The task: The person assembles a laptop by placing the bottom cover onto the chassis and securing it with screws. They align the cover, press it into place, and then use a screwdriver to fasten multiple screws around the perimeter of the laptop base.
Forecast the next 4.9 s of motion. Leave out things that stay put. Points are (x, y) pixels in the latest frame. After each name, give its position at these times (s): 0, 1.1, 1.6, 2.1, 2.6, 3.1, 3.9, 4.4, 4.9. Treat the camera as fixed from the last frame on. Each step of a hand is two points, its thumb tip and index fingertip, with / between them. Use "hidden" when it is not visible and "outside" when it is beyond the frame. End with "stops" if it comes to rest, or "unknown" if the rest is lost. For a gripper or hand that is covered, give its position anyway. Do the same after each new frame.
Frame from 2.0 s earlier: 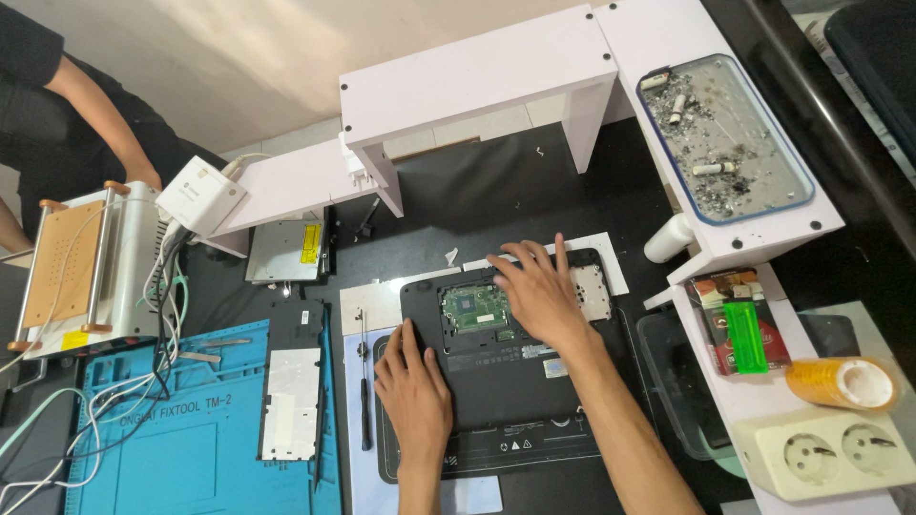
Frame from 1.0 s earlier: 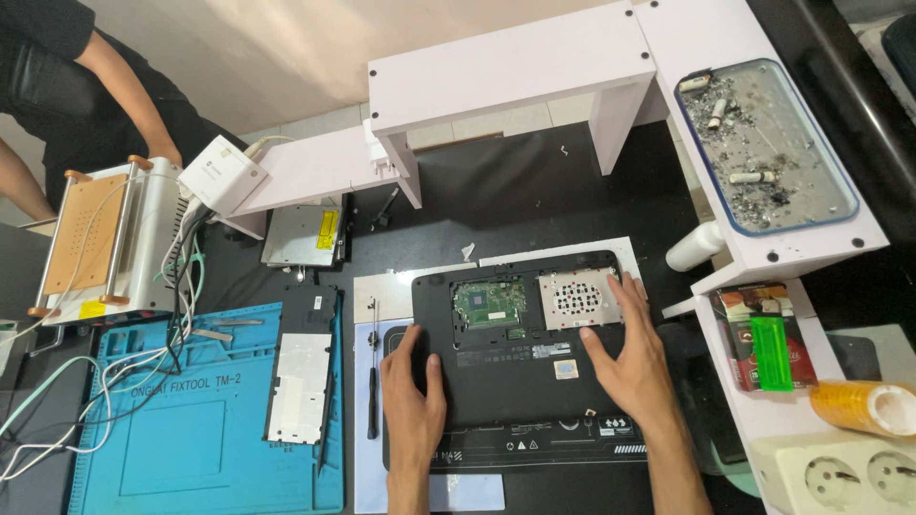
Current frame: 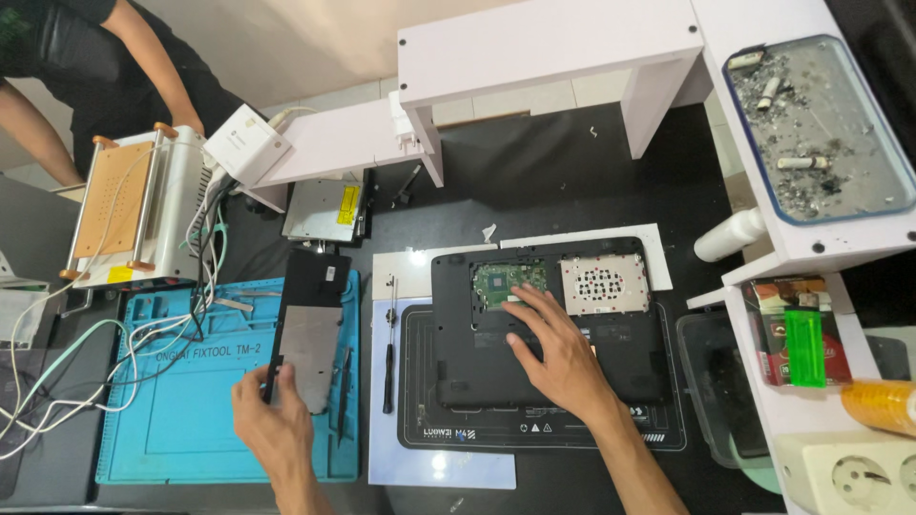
black laptop cover panel with silver lining: (308, 332) (566, 276) stops
left hand: (288, 367)/(270, 369) (482, 270)/(473, 246) (479, 272)/(473, 256) (483, 268)/(478, 253) (490, 267)/(484, 252) (513, 277)/(483, 251) (510, 277)/(493, 257) (513, 265)/(499, 251) (509, 262)/(503, 256)
right hand: (510, 336)/(506, 303) (636, 254)/(643, 225) (632, 255)/(641, 230) (642, 251)/(640, 237) (638, 255)/(640, 238) (620, 256)/(638, 245) (617, 258)/(634, 245) (628, 250)/(640, 242) (641, 242)/(645, 241)

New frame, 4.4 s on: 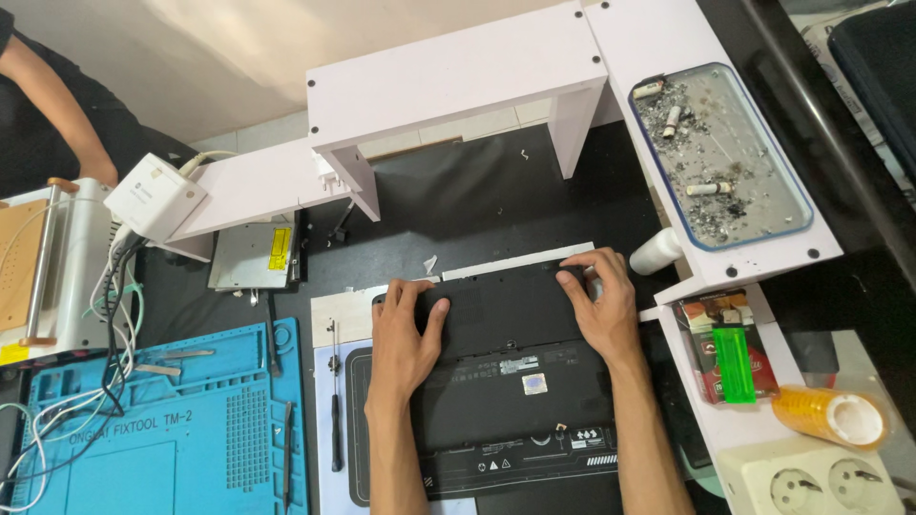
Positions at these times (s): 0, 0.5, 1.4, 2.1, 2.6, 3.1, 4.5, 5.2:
left hand: (444, 302)/(430, 288) (441, 300)/(435, 293) (453, 310)/(438, 286) (450, 310)/(441, 290) (456, 332)/(438, 302) (457, 334)/(439, 299) (457, 359)/(430, 325) (471, 361)/(435, 325)

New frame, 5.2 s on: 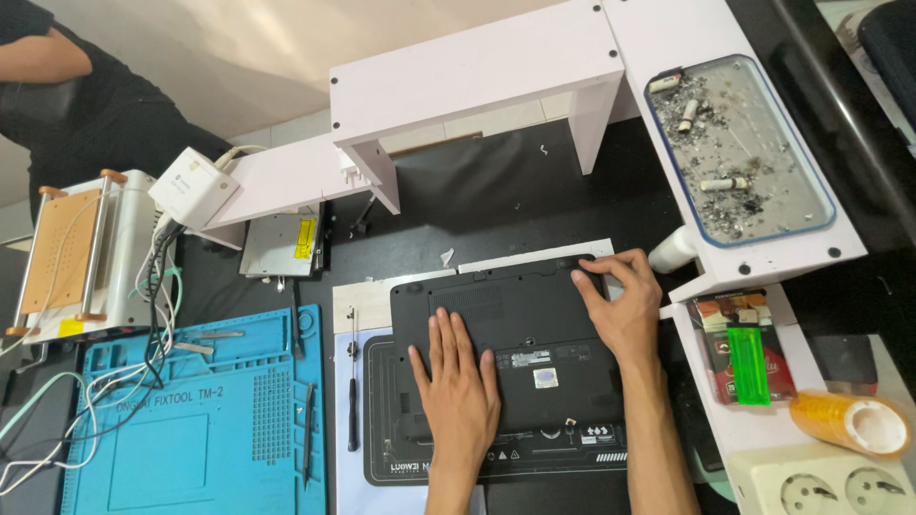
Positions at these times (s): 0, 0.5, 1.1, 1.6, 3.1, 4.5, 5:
left hand: (485, 354)/(451, 319) (492, 328)/(478, 288) (525, 328)/(518, 283) (559, 319)/(562, 271) (602, 319)/(608, 267) (517, 338)/(505, 291) (412, 338)/(392, 301)
right hand: (576, 277)/(585, 266) (577, 276)/(585, 266) (587, 271)/(589, 261) (607, 258)/(611, 242) (623, 265)/(609, 247) (585, 270)/(584, 256) (590, 274)/(572, 251)

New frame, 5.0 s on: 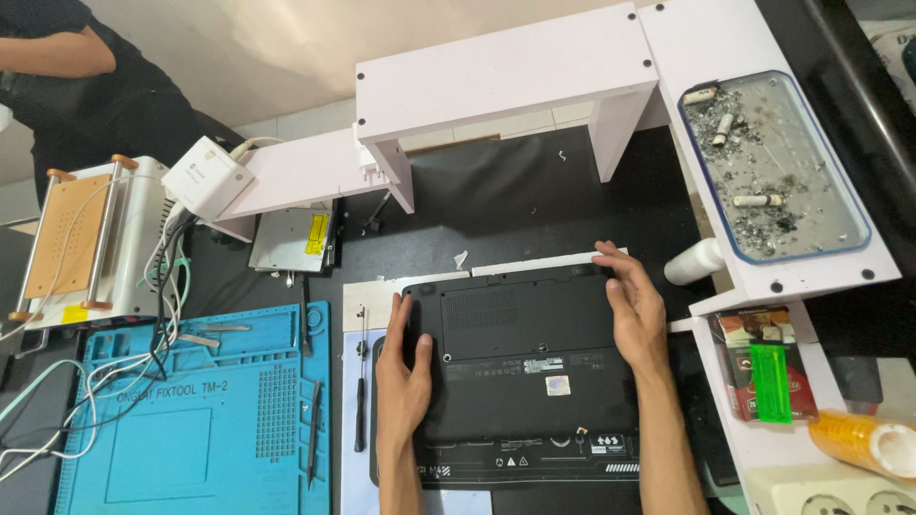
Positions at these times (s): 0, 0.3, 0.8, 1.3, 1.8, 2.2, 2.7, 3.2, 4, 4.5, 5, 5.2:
black laptop: (521, 355) (514, 349) (502, 339) stops
black laptop cover panel with silver lining: (531, 318) (525, 311) (514, 304) stops
black screwdriver with blue cap: (361, 389) (361, 389) (361, 389) (360, 375) (360, 360) (354, 356) (456, 282) (463, 269) (452, 268) (428, 262) stops
left hand: (426, 339)/(407, 300) (414, 331)/(397, 291) (403, 324)/(392, 287) (377, 336)/(364, 313) (360, 357)/(355, 360) (354, 350)/(359, 339) (463, 275)/(468, 279) (479, 259)/(481, 274) (469, 269)/(465, 269) (429, 262)/(426, 253) (432, 257)/(430, 250) (433, 255)/(432, 250)
right hand: (610, 285)/(593, 261) (599, 282)/(582, 259) (580, 271)/(563, 251) (573, 270)/(559, 251) (569, 272)/(555, 255) (563, 272)/(557, 254) (503, 283)/(499, 253) (516, 259)/(515, 246) (523, 252)/(523, 246) stops

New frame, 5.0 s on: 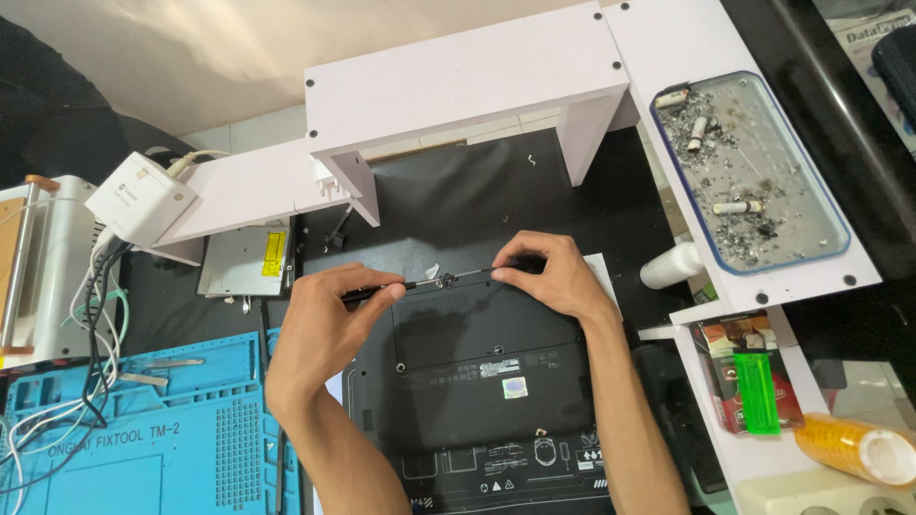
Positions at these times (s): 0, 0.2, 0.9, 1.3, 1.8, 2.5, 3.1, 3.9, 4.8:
black screwdriver with blue cap: (396, 289) (397, 289) (401, 287) (408, 284) (410, 284) (408, 287) (408, 289) (408, 289) (416, 286)
left hand: (400, 289)/(398, 281) (401, 287)/(400, 281) (398, 283)/(396, 283) (404, 277)/(406, 281) (407, 269)/(399, 304) (406, 272)/(403, 301) (406, 274)/(404, 302) (405, 270)/(394, 310) (423, 284)/(415, 290)
right hand: (495, 275)/(500, 267) (496, 276)/(501, 268) (496, 265)/(494, 257) (479, 275)/(475, 266) (479, 277)/(465, 259) (474, 285)/(470, 265) stops

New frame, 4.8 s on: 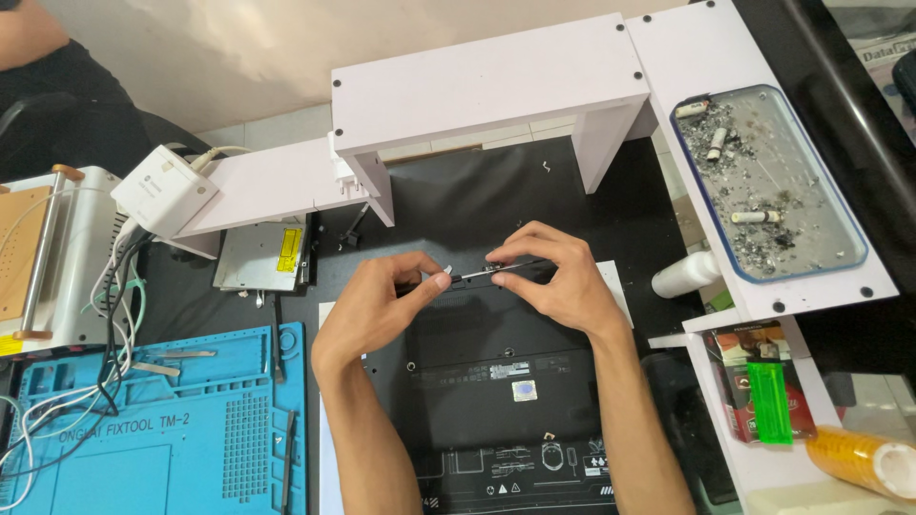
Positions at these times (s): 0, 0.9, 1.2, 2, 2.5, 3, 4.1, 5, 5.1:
black screwdriver with blue cap: (438, 280) (441, 280) (431, 281) (421, 279) (428, 275) (451, 255) (471, 258) (455, 255) (445, 250)
left hand: (446, 278)/(436, 284) (452, 270)/(445, 280) (442, 275)/(433, 289) (428, 276)/(423, 283) (430, 276)/(416, 264) (456, 245)/(439, 243) (474, 236)/(463, 241) (452, 234)/(443, 238) (431, 239)/(429, 241)
right hand: (497, 281)/(492, 260) (494, 283)/(491, 268) (518, 269)/(519, 253) (531, 263)/(531, 251) (520, 267)/(520, 258) (513, 272)/(513, 263) (509, 297)/(505, 280) (517, 293)/(508, 261) (524, 288)/(519, 260)

